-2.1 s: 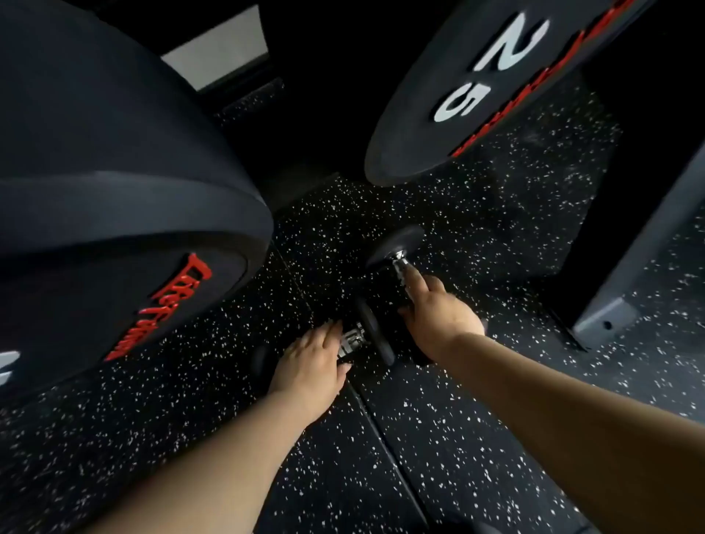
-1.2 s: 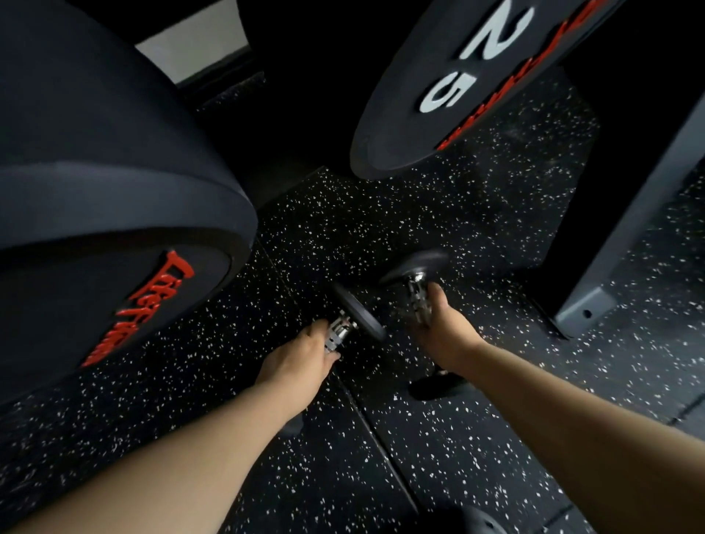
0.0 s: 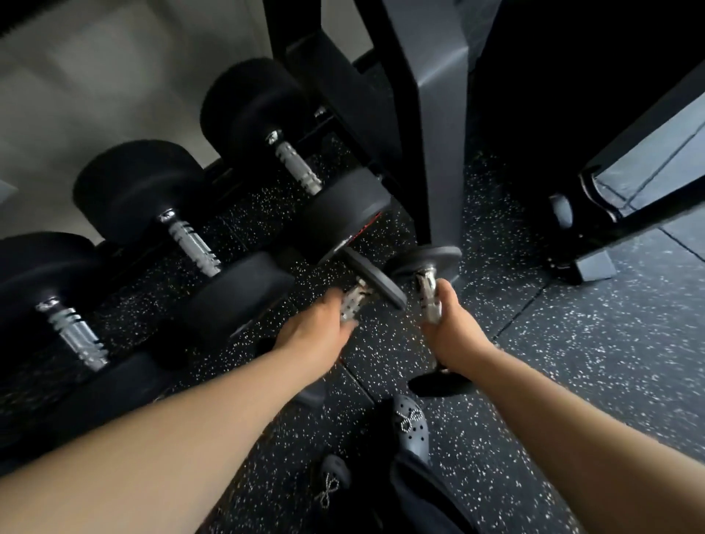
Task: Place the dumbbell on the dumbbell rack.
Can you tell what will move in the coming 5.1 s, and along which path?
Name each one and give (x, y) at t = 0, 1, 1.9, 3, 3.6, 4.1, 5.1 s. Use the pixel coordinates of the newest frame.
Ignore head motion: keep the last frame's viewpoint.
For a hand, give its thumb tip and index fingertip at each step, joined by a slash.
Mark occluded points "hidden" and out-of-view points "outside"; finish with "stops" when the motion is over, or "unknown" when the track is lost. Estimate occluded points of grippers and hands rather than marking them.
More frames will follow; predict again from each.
small black 2.5 dumbbell: (334, 325) outside hidden hidden hidden hidden hidden
small black 2.5 dumbbell: (434, 319) (102, 195) hidden hidden hidden hidden hidden
left hand: (356, 314)/(342, 301) outside unknown
right hand: (427, 324)/(431, 282) (44, 211)/(77, 39) unknown

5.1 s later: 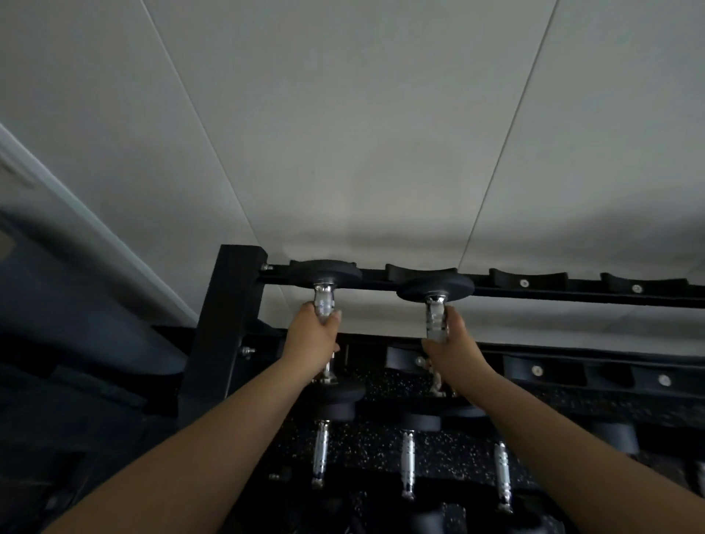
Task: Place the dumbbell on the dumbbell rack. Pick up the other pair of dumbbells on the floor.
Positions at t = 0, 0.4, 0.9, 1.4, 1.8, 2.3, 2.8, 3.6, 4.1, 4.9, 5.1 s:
small black 2.5 dumbbell: (325, 333) (307, 310) (317, 301) stops
small black 2.5 dumbbell: (438, 344) (426, 323) (421, 312) stops
left hand: (337, 309)/(331, 313) (319, 292)/(314, 296) (330, 288)/(324, 287) (329, 289)/(321, 290) (325, 297)/(317, 298) (326, 293)/(318, 294) (322, 293)/(318, 290) (318, 293)/(301, 274) (322, 329)/(310, 311) outside outside
right hand: (424, 341)/(436, 304) (415, 318)/(432, 288) (409, 309)/(430, 283) (410, 309)/(431, 282) (409, 307)/(431, 281) (412, 311)/(431, 286) (417, 318)/(434, 289) (419, 308)/(441, 280) (409, 323)/(423, 280) outside/(266, 518) outside

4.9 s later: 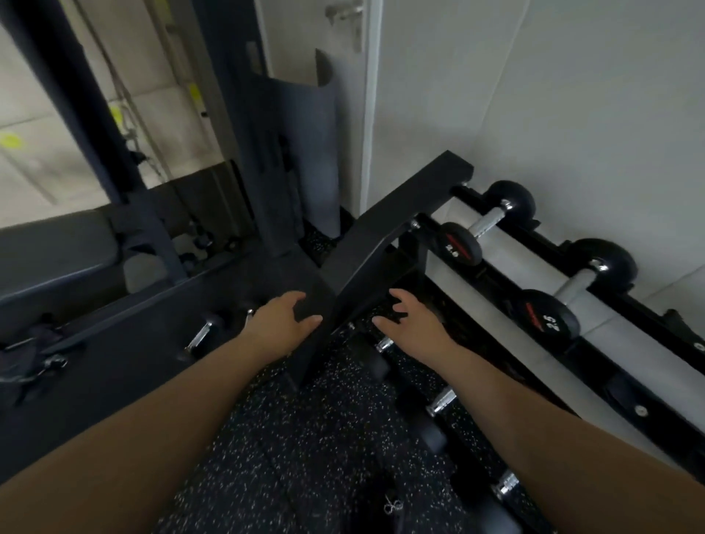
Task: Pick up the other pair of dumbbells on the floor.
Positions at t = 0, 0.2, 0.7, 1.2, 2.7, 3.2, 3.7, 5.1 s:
thicker black dumbbell with chrome handle: (199, 337) (199, 337) (199, 337) (199, 337) (199, 337) (201, 340) (201, 340) (183, 319)
thicker black dumbbell with chrome handle: (250, 316) (250, 316) (250, 316) (250, 316) (250, 316) (247, 328) (248, 327) (234, 316)
left hand: (321, 314)/(302, 289) (252, 354)/(235, 329) (142, 386)/(121, 372) (147, 338)/(127, 327) (202, 329)/(197, 322) (207, 335)/(205, 325) (209, 336)/(208, 327) (190, 314)/(189, 307)
right hand: (373, 316)/(391, 287) (316, 341)/(337, 309) (234, 350)/(253, 319) (218, 310)/(233, 286) (226, 322)/(236, 312) (241, 326)/(249, 318) (242, 326)/(251, 318) (230, 311)/(239, 305)

